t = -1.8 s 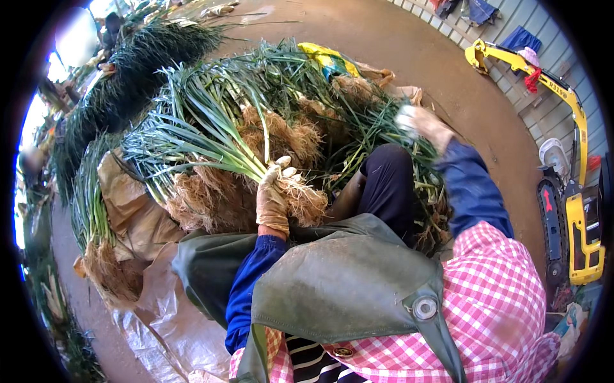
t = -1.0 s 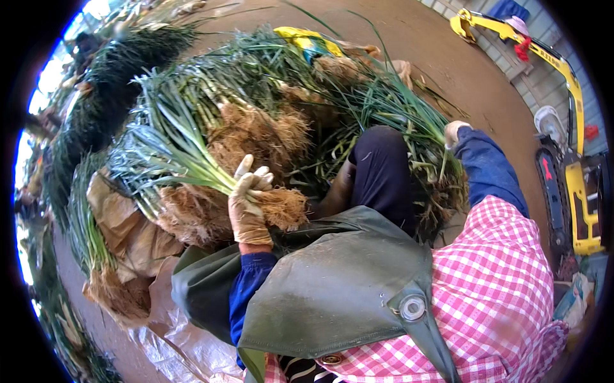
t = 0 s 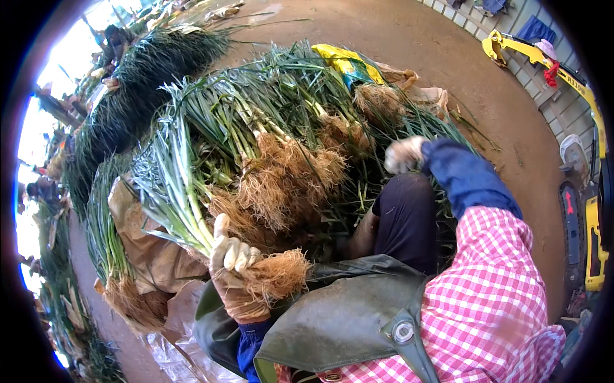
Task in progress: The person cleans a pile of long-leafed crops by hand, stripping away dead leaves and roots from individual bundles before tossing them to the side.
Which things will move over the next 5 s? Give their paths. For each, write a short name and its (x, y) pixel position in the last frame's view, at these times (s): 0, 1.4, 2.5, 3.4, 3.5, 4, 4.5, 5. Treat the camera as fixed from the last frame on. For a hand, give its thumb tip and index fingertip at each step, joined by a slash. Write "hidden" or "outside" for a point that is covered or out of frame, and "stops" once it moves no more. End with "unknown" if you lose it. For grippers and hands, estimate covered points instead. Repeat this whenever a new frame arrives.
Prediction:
bunch of green leeks with roots: (197, 230) (224, 214) (208, 233) (228, 219) (229, 217) (223, 217) (220, 231) (220, 222)
single leek with roots: hidden (379, 52) (188, 91) (232, 195) (234, 192) (230, 194) hidden hidden
left hand: (236, 252)/(238, 235) (260, 220)/(262, 200) (243, 228)/(242, 210) (261, 226)/(269, 214) (258, 227)/(268, 214) (260, 225)/(265, 215) (251, 235)/(264, 223) (264, 236)/(267, 225)
right hand: (393, 167)/(396, 170) (428, 55)/(430, 52) (244, 80)/(262, 86) (269, 198)/(268, 197) (270, 192)/(269, 189) (245, 216)/(251, 210) (272, 111)/(268, 122) (240, 217)/(253, 219)

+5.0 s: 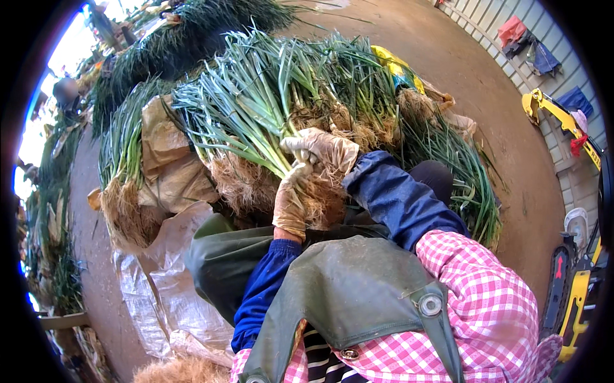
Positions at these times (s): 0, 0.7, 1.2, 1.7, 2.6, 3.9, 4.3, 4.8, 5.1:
bunch of green leeks with roots: (264, 144) (262, 147) (267, 146) (265, 148) (286, 132) (270, 142) (268, 141) (274, 137) (282, 132)
rootless green leek stalk: hidden hidden hidden hidden hidden (274, 105) (329, 106) (448, 129) (476, 183)
left hand: (299, 168)/(304, 161) (306, 166)/(305, 164) (304, 163)/(300, 162) (303, 163)/(298, 160) (310, 167)/(306, 158) (301, 164)/(304, 165) (292, 159)/(302, 154) (302, 151)/(313, 141) (309, 150)/(318, 142)
right hand: (284, 145)/(292, 152) (286, 116)/(294, 114) (280, 118)/(283, 120) (354, 115)/(353, 127) (312, 164)/(310, 157) (281, 128)/(286, 123) (327, 121)/(313, 124) (476, 165)/(478, 164) (378, 171)/(372, 145)

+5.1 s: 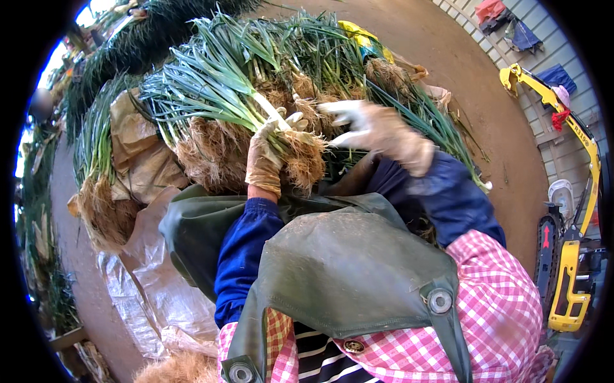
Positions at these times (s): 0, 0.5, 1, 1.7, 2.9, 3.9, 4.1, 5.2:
bunch of green leeks with roots: (245, 105) (248, 113) (246, 115) (250, 114) (246, 108) (244, 113) (236, 120) (244, 116)
single leek with roots: hidden hidden hidden hidden hidden (287, 71) (275, 84) (281, 92)
left hand: (273, 120)/(282, 112) (274, 124)/(283, 113) (270, 123)/(275, 115) (264, 116)/(281, 111) (261, 115)/(279, 112) (274, 126)/(283, 116) (267, 129)/(275, 126) (282, 136)/(286, 135)
right hand: (345, 134)/(337, 109) (311, 165)/(303, 168) (289, 163)/(303, 150) (301, 138)/(308, 132) (291, 152)/(297, 145) (290, 109)/(294, 105) (286, 129)/(282, 130) (307, 123)/(306, 119)

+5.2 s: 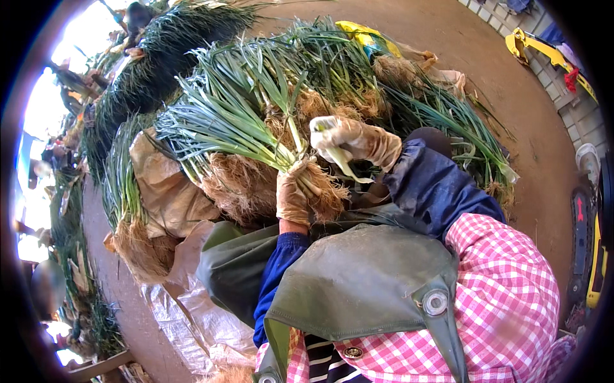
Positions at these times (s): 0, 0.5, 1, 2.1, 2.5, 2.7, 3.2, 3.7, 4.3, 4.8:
left hand: (301, 161)/(305, 158) (286, 160)/(293, 157) (296, 164)/(300, 159) (273, 159)/(295, 163) (271, 158)/(294, 154) (279, 156)/(301, 154) (279, 157)/(293, 147) (292, 164)/(301, 159) (279, 159)/(302, 151) (286, 164)/(299, 160)
right hand: (320, 150)/(318, 145) (293, 154)/(291, 132) (328, 192)/(321, 191) (333, 210)/(339, 203) (330, 154)/(332, 148) (299, 174)/(304, 171) (363, 176)/(366, 172) (273, 138)/(282, 137) (377, 148)/(380, 136) (291, 150)/(296, 147)

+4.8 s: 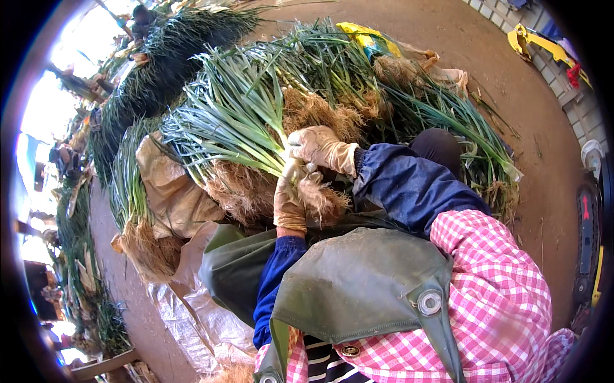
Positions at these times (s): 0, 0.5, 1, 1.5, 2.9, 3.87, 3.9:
bunch of green leeks with roots: (264, 148) (265, 151) (261, 149) (256, 150) (255, 159) (261, 159) (261, 160)
torn green leaf: hidden hidden (250, 90) (381, 72) hidden hidden hidden
left hand: (285, 167)/(298, 162) (293, 165)/(305, 161) (307, 167)/(314, 164) (284, 159)/(297, 149) (289, 168)/(299, 160) (296, 174)/(305, 167) (295, 172)/(303, 163)
right hand: (290, 153)/(295, 150) (331, 156)/(335, 145) (263, 112)/(265, 107) (403, 77)/(406, 73) (300, 169)/(297, 160) (300, 126)/(299, 138) (304, 125)/(303, 138)

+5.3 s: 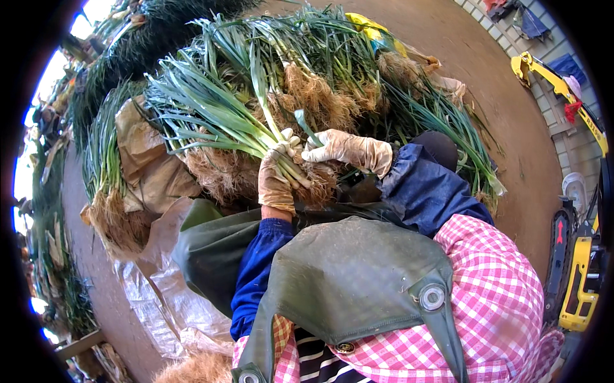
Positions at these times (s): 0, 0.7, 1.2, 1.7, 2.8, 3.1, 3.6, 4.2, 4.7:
bunch of green leeks with roots: (249, 136) (225, 143) (220, 134) (240, 128) (241, 134) (248, 135) (250, 141) (257, 129) (255, 130)
single leek with roots: (263, 101) (225, 105) (229, 97) (244, 97) (248, 102) (254, 106) (255, 111) hidden hidden
single leek with roots: hidden hidden hidden (277, 44) (271, 89) (279, 93) (278, 100) (283, 77) (288, 89)
left hand: (278, 146)/(286, 135) (245, 146)/(252, 128) (248, 145)/(256, 129) (276, 141)/(283, 129) (276, 143)/(280, 133) (284, 145)/(292, 137) (286, 147)/(296, 150) (310, 142)/(312, 145) (305, 143)/(308, 142)
right hand: (303, 157)/(303, 155) (416, 122)/(415, 113) (333, 152)/(336, 151) (292, 76)/(293, 76) (328, 84)/(334, 82) (281, 96)/(287, 101) (299, 104)/(302, 116) (296, 94)/(298, 93) (282, 103)/(289, 100)

